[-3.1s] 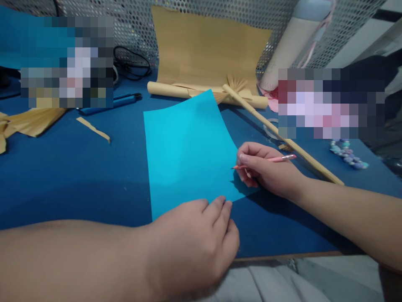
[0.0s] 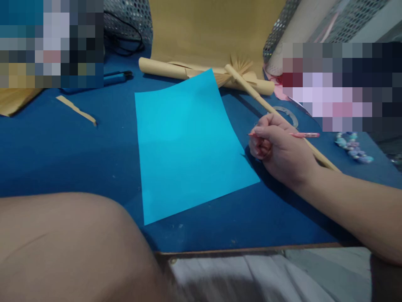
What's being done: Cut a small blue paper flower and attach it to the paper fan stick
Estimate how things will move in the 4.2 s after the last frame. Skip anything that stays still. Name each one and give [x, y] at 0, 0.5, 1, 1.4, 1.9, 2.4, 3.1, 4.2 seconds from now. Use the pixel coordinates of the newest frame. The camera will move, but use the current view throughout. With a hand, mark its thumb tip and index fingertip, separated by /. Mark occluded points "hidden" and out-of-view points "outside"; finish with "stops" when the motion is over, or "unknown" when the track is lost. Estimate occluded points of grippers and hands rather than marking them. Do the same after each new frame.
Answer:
blue paper sheet: [190, 146] [190, 146] [190, 146] [190, 146] [190, 146] [191, 145] [196, 153] [181, 141]
pink pencil: [290, 135] [290, 135] [289, 135] [274, 128] [249, 134] [261, 139] [270, 141] [271, 133]
right hand: [252, 131]/[268, 131] [251, 131]/[268, 132] [249, 129]/[266, 131] [252, 122]/[252, 126] [230, 146]/[239, 132] [234, 147]/[250, 136] [242, 144]/[257, 138] [243, 137]/[262, 133]

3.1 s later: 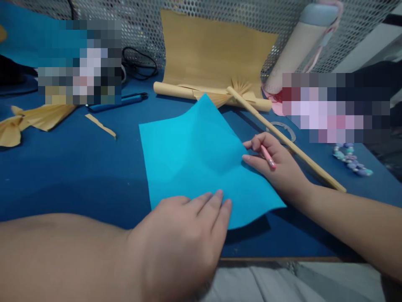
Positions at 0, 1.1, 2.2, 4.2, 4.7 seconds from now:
blue paper sheet: [201, 164] [186, 152] [212, 92] [149, 61] [149, 61]
pink pencil: [266, 154] [267, 148] [294, 145] [268, 146] [286, 137]
small yellow paper sheet: hidden hidden hidden [222, 63] [194, 20]
left hand: [216, 227]/[232, 207] [148, 111]/[148, 109] [208, 138]/[215, 142] [191, 53]/[188, 60] [121, 20]/outside
right hand: [242, 157]/[255, 152] [243, 151]/[259, 147] [264, 134]/[275, 135] [247, 145]/[254, 144] [265, 129]/[274, 130]

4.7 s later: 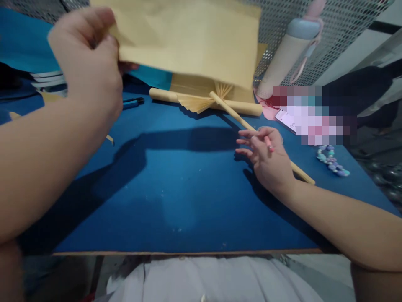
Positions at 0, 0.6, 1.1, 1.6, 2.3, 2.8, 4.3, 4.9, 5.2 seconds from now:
pink pencil: [268, 143] [254, 154] [257, 201] [254, 181] [243, 180] [242, 180] [239, 177] [237, 217] [237, 217]
small yellow paper sheet: [185, 38] [206, 163] [195, 159] stops
left hand: [118, 39]/[109, 8] [187, 174]/[185, 142] [190, 207]/[199, 200] [194, 186]/[183, 199] [191, 185]/[177, 193] [185, 188]/[172, 186] [189, 186]/[204, 186] stops
right hand: [250, 136]/[259, 136] [235, 157]/[251, 150] [238, 221]/[238, 200] [231, 180]/[237, 184] [224, 178]/[238, 181] [223, 179]/[237, 181] [224, 177]/[234, 179] [223, 236]/[222, 214] [224, 233]/[223, 215]

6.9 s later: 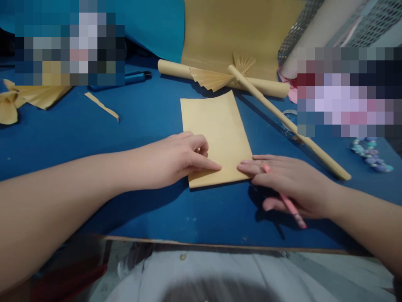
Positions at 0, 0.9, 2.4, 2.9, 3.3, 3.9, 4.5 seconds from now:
pink pencil: [285, 197] [278, 163] [285, 174] [284, 174] [285, 173] [280, 168] [275, 163]
left hand: [201, 164]/[220, 171] [203, 166]/[220, 171] [203, 167]/[222, 171] [202, 167]/[222, 171] [207, 175]/[219, 172] [210, 186]/[196, 173] [209, 172]/[195, 176]
right hand: [258, 208]/[248, 188] [255, 169]/[262, 162] [268, 168]/[267, 175] [268, 169]/[265, 175] [268, 170]/[258, 174] unknown

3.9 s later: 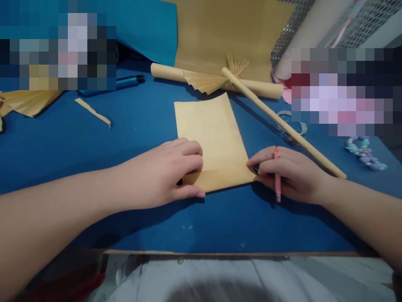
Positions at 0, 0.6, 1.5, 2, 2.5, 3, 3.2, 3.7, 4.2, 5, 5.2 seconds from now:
pink pencil: [276, 171] [271, 166] [265, 164] [265, 164] [265, 164] [265, 165] [265, 163] [286, 205] [265, 213] [288, 223] [295, 216]
left hand: [206, 192]/[191, 179] [205, 178]/[190, 182] [201, 179]/[183, 180] [195, 178]/[177, 179] [186, 173]/[219, 181] [204, 175]/[215, 179] [204, 175]/[224, 174] [204, 176]/[224, 175] [199, 175]/[224, 173] [196, 176]/[223, 173] [201, 176]/[223, 174]

